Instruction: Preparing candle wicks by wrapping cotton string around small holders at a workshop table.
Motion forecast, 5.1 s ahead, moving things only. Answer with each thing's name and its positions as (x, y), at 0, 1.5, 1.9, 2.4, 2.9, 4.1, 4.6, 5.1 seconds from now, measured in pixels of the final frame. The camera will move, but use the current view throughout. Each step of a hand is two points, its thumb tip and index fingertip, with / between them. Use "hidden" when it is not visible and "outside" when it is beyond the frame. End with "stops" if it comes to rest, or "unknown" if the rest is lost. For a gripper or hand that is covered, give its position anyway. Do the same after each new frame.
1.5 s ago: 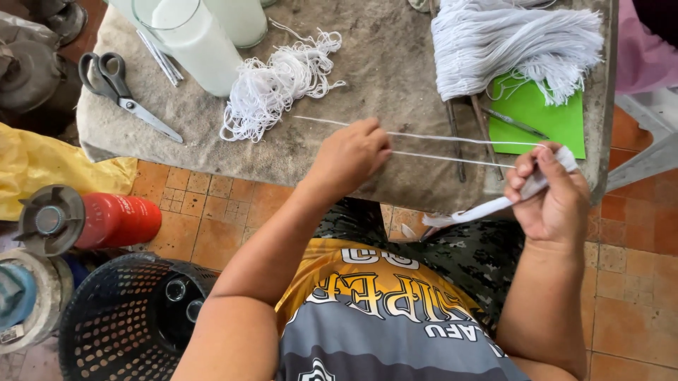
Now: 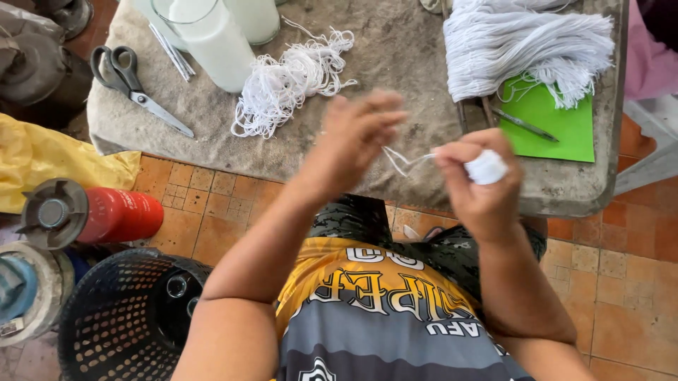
folded bundle of white wicks: (485, 167) (471, 158) (462, 164) (482, 194) (593, 206) (494, 169) (501, 175) (543, 198)
single white cotton string: (408, 162) (430, 143) (449, 149) (469, 171) hidden hidden hidden hidden
single white cotton string: hidden hidden hidden hidden hidden (433, 124) (456, 134) (462, 172)
left hand: (396, 134)/(407, 118) (426, 147)/(424, 140) (427, 153)/(423, 143) (422, 178)/(433, 165) (316, 104)/(294, 95) (247, 93)/(244, 76) (413, 150)/(402, 155) (350, 160)/(342, 157)
right hand: (439, 152)/(439, 152) (442, 142)/(446, 140) (485, 140)/(468, 154) (513, 181)/(544, 85) (661, 192)/(651, 220) (505, 129)/(504, 134) (508, 145)/(509, 144) (554, 168)/(558, 169)

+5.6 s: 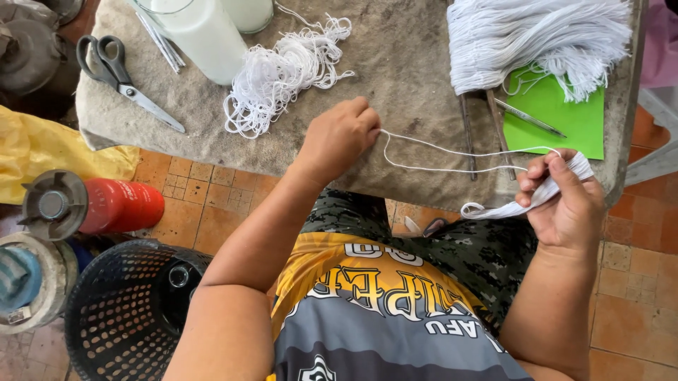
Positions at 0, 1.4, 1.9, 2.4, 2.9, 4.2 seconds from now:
folded bundle of white wicks: (542, 194) (432, 178) (460, 162) (465, 166) (446, 169) (434, 163)
single white cotton string: (466, 162) (406, 159) (427, 142) (429, 148) (449, 152) hidden
left hand: (379, 126)/(368, 128) (430, 168)/(429, 162) (416, 142)/(418, 135) (423, 148)/(421, 143) (424, 150)/(423, 142) (393, 178)/(389, 174)
right hand: (552, 161)/(555, 163) (431, 145)/(432, 167) (432, 148)/(429, 150) (428, 147)/(435, 146) (484, 144)/(467, 160) (402, 177)/(390, 138)

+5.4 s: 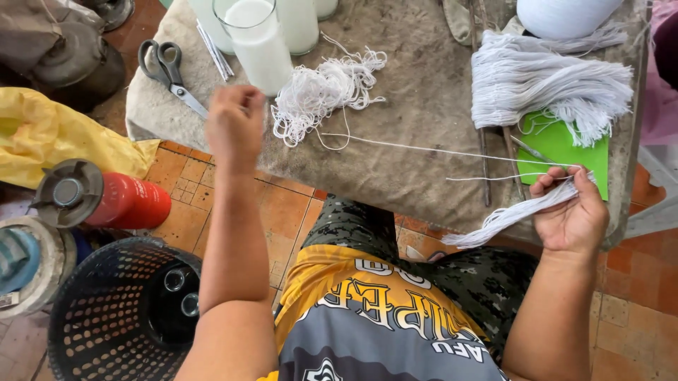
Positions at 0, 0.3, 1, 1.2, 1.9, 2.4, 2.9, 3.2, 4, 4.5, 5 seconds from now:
bunch of thin metal rods: (215, 51) (215, 51) (212, 41) (211, 43) (204, 35) outside outside outside outside (172, 45) (230, 77)
left hand: (258, 98)/(256, 96) (215, 63)/(210, 63) (217, 63)/(201, 64) (214, 61)/(201, 65) (215, 56)/(202, 63) outside outside outside outside (183, 89)/(172, 59) (223, 66)/(224, 58)
right hand: (580, 172)/(571, 172) (578, 172)/(572, 171) (577, 170)/(568, 165) (576, 172)/(568, 167) (575, 173)/(569, 173) (573, 172)/(567, 170) (570, 173)/(563, 167) (567, 171)/(561, 165) (564, 173)/(558, 168) (565, 174)/(557, 175) (567, 172)/(561, 173)

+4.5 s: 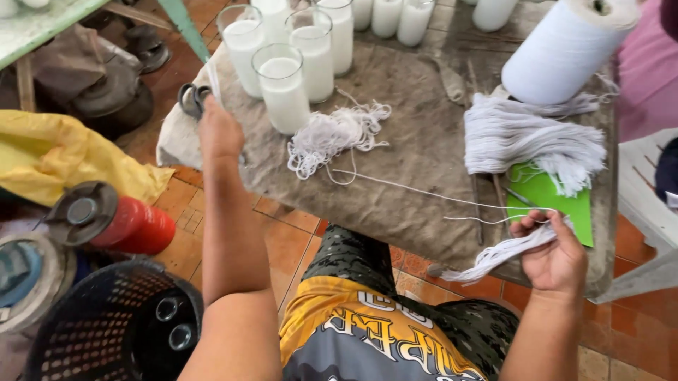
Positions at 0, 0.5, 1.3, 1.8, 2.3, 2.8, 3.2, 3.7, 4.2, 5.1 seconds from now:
folded bundle of white wicks: (519, 244) (516, 246) (516, 245) (521, 243) (521, 248) (545, 254) (560, 229) (539, 255) (538, 257) (503, 229)
bunch of thin metal rods: (215, 85) (258, 114) stops
single white cotton string: (456, 199) (459, 199) (486, 196) (481, 217) (479, 211) (475, 197) (456, 222) (476, 215) (478, 217) (478, 210)
left hand: (218, 120)/(212, 96) (257, 104)/(258, 98) (451, 214)/(441, 211) (389, 221)/(382, 217) (410, 184)/(404, 184) (388, 179)/(383, 175) (375, 187)/(372, 172) (217, 98)/(215, 92) (205, 57)/(226, 56) (492, 219)/(509, 187)
right hand: (553, 216)/(546, 216) (555, 215)/(550, 215) (567, 214)/(559, 211) (575, 214)/(569, 209) (568, 218)/(565, 218) (583, 224)/(577, 223) (528, 214)/(529, 217) (572, 215)/(576, 220) (567, 218)/(573, 222) (470, 210)/(478, 212)

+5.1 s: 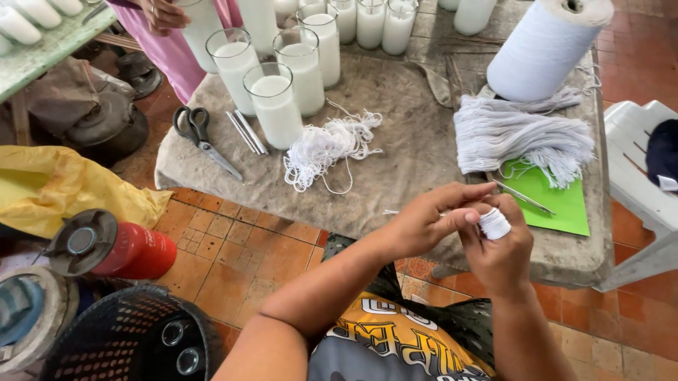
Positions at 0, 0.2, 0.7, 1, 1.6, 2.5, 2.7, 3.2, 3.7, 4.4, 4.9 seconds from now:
folded bundle of white wicks: (493, 224) (508, 224) (504, 223) (443, 257) (489, 231) (477, 226) (472, 229) (544, 250) (456, 231) (501, 236) (516, 247)
single white cotton string: (466, 208) (466, 208) (461, 206) (458, 217) (464, 210) (476, 210) (476, 210) (487, 211) hidden hidden hidden
single white cotton string: hidden hidden hidden hidden hidden hidden hidden hidden (377, 185) (463, 202) (466, 194)
left hand: (479, 216)/(494, 184) (481, 215)/(488, 196) (464, 210)/(462, 204) (459, 241)/(461, 236) (456, 212)/(452, 215) (461, 209)/(459, 201) (457, 207)/(457, 200) (416, 207)/(424, 199) (402, 228)/(404, 221) (447, 202)/(447, 200) (415, 186)/(413, 183)
right hand: (459, 208)/(467, 210) (471, 206)/(472, 207) (476, 211)/(475, 209) (453, 225)/(442, 227) (467, 215)/(467, 212) (503, 207)/(492, 215) (504, 207)/(491, 217) (610, 220)/(660, 206) (422, 240)/(421, 205) (489, 207)/(486, 206) (533, 208)/(526, 209)

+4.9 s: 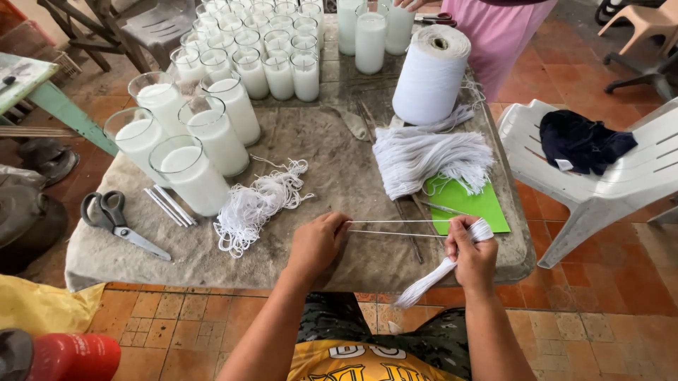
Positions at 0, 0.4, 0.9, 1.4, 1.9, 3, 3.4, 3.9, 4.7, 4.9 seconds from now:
folded bundle of white wicks: (452, 260) (462, 259) (461, 260) (460, 260) (493, 253) (424, 259) (429, 250) (382, 282) (419, 249) (420, 255)
single white cotton string: (397, 222) (404, 218) (410, 225) (415, 230) (406, 219) (375, 250) (386, 248) (382, 248) (392, 239) (392, 241)
left hand: (349, 225)/(349, 222) (319, 224)/(321, 218) (325, 233)/(323, 225) (346, 235)/(341, 232) (320, 217)/(315, 215) (398, 253)/(401, 230) (397, 251)/(394, 248) (389, 255)/(386, 251) (388, 245)/(386, 241) (387, 246)/(385, 241)
right hand: (456, 221)/(451, 223) (481, 214)/(478, 217) (485, 214)/(480, 213) (484, 213)/(478, 214) (501, 224)/(500, 223) (388, 250)/(385, 246) (393, 246)/(394, 244) (387, 249)/(384, 246) (389, 238)/(396, 240) (394, 245)/(396, 242)

